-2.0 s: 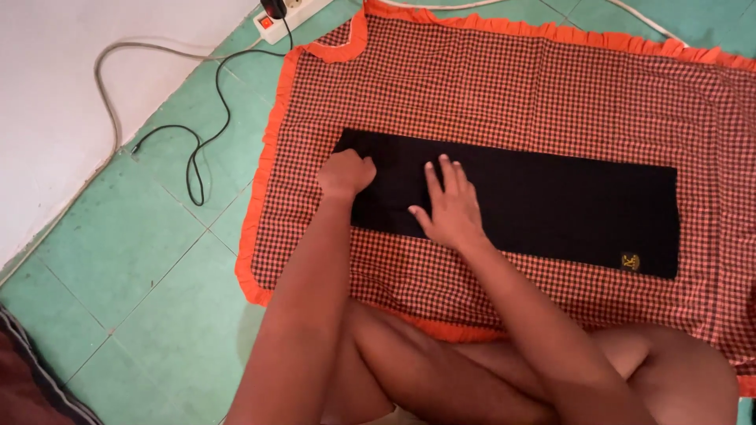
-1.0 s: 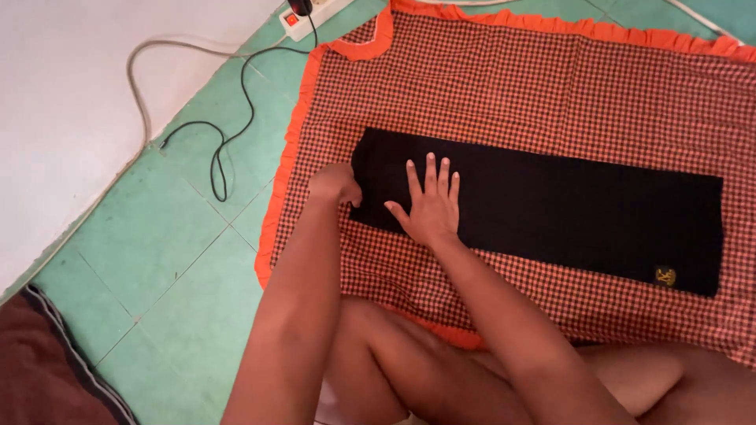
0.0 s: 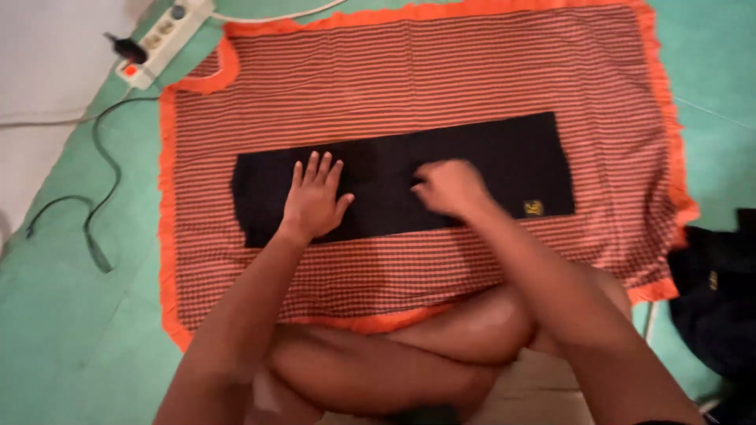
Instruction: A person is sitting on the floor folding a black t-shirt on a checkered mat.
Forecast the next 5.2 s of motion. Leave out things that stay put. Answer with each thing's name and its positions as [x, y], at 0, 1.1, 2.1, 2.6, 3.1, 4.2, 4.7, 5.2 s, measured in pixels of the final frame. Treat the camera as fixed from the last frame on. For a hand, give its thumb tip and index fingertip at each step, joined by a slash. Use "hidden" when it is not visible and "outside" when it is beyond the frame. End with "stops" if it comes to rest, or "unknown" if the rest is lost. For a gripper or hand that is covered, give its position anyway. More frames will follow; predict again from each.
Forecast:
folded black t-shirt: [402, 183] [429, 179] [432, 176] [429, 176] [411, 178] [399, 182] [398, 184] [393, 185]
left hand: [352, 197]/[340, 162] [558, 230]/[536, 183] [532, 207]/[536, 187] [529, 212]/[532, 187] [496, 136]/[496, 143] [498, 196]/[472, 163] [489, 138]/[471, 149] [474, 132]/[459, 132]
right hand: [416, 189]/[422, 182] [543, 171]/[556, 166] [554, 171]/[558, 151] [543, 167]/[539, 126] [505, 180]/[501, 134] [504, 160]/[499, 144] [489, 186]/[496, 185] [471, 193]/[481, 192]

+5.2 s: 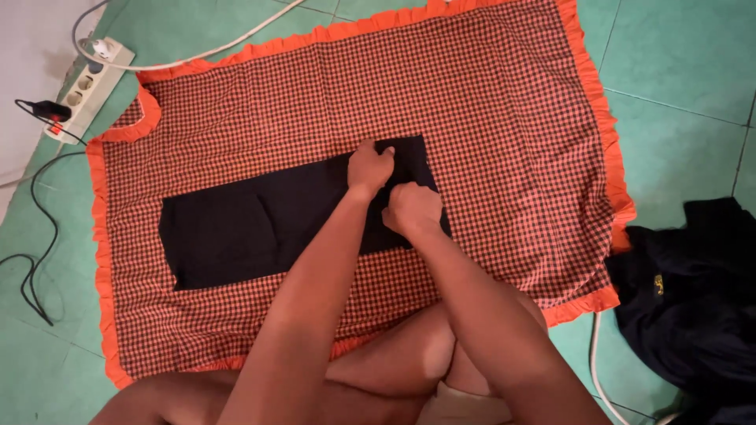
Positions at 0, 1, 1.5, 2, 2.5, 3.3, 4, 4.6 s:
left hand: [388, 150]/[379, 150] [391, 160]/[371, 149] [394, 187]/[384, 167] [431, 265]/[434, 227] [418, 257]/[417, 216] [400, 195]/[388, 157] [412, 235]/[385, 176] [411, 244]/[384, 177]
right hand: [389, 213]/[403, 210] [424, 166]/[419, 151] [406, 169]/[406, 146] [385, 184]/[374, 165] [394, 167]/[382, 142] [404, 221]/[401, 172] [425, 187]/[427, 152] [416, 194]/[407, 162]

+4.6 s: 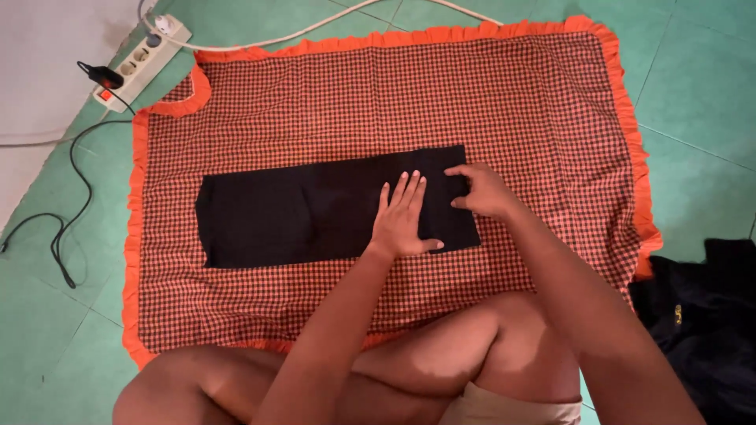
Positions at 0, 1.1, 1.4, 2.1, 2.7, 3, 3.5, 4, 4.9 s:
folded black t-shirt: [338, 210] [272, 219] [246, 216] [263, 216] [263, 212] [264, 213] [264, 214] [262, 217] [275, 214]
left hand: [443, 249]/[424, 181] [310, 204]/[314, 152] [228, 210]/[221, 149] [198, 220]/[189, 184] [203, 239]/[195, 240] [205, 229]/[201, 224] [213, 239]/[204, 227] [208, 222]/[200, 223] [205, 189]/[185, 178]
right hand: [453, 201]/[447, 170] [319, 202]/[307, 139] [298, 191]/[289, 148] [319, 196]/[317, 173] [329, 254]/[324, 240] [330, 257]/[325, 243] [334, 259]/[327, 243] [317, 219]/[321, 210] [276, 252]/[270, 194]

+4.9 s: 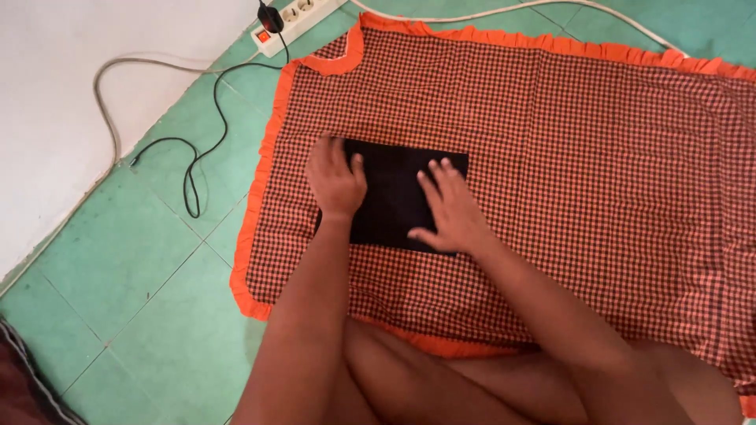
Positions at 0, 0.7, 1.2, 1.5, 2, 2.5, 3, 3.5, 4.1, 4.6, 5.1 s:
left hand: [358, 154]/[341, 138] [404, 192]/[398, 152] [371, 210]/[344, 148] [393, 200]/[389, 162] [372, 181]/[354, 142] [373, 234]/[342, 188] [360, 217]/[353, 170] [383, 199]/[371, 150] [385, 199]/[352, 147] [399, 250]/[413, 214] [431, 289]/[452, 277]
right hand: [409, 235]/[421, 174] [406, 207]/[416, 162] [427, 207]/[461, 156] [388, 228]/[405, 175] [393, 243]/[413, 187] [416, 212]/[425, 159] [389, 230]/[400, 175] [386, 225]/[402, 161] [417, 208]/[443, 151] [438, 208]/[443, 168] [443, 161]/[447, 136]

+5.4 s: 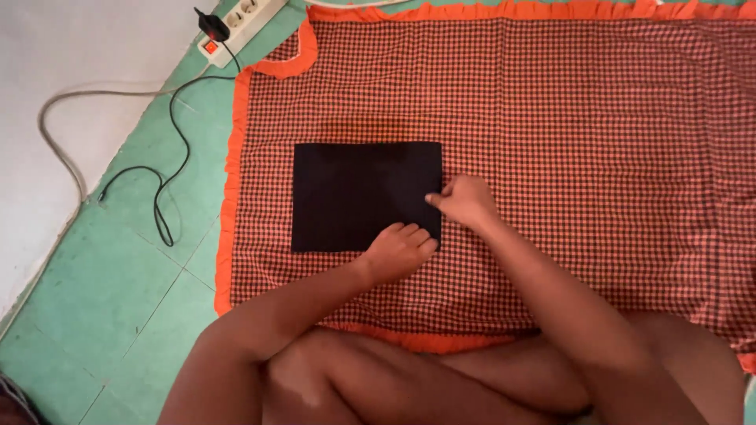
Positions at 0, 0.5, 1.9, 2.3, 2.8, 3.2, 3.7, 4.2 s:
left hand: [432, 250]/[426, 248] [430, 258]/[425, 252] [397, 251]/[387, 185] [380, 229]/[365, 171] [359, 205]/[332, 159] [372, 240]/[352, 185] unknown
right hand: [430, 197]/[441, 203] [441, 184]/[441, 186] [420, 250]/[423, 173] [387, 205]/[401, 158] [361, 238]/[386, 163] [411, 265]/[426, 189] [433, 255]/[407, 236] [430, 245]/[431, 240]

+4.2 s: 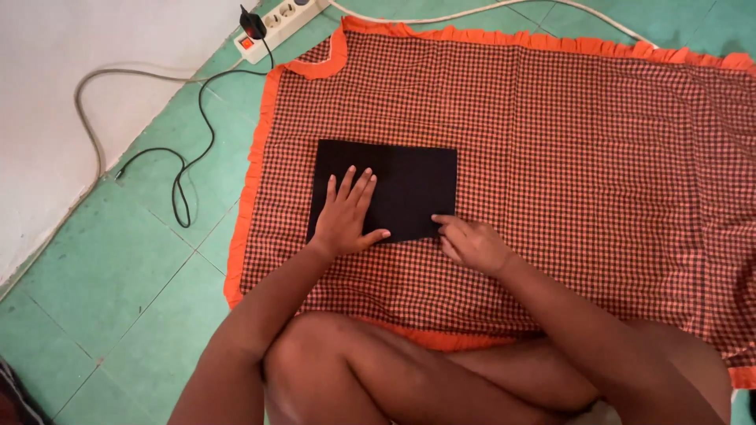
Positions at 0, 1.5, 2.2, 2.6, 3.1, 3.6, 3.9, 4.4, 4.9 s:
folded black t-shirt: [385, 194] [391, 171] [510, 253] [493, 209] [498, 211] [498, 211] [498, 211] [498, 211] [488, 209]
left hand: [392, 236]/[374, 178] [323, 200]/[331, 168] [452, 235]/[448, 231] [453, 151]/[445, 147] [502, 195]/[494, 183] [496, 204]/[493, 163] [463, 160]/[473, 151] [438, 201]/[432, 182] [425, 229]/[416, 233]
right hand: [442, 240]/[443, 236] [447, 187]/[435, 174] [601, 247]/[601, 241] [571, 175]/[570, 172] [537, 195]/[540, 174] [505, 204]/[517, 170] [520, 194]/[536, 163] [483, 209]/[484, 179] [443, 164]/[446, 155]

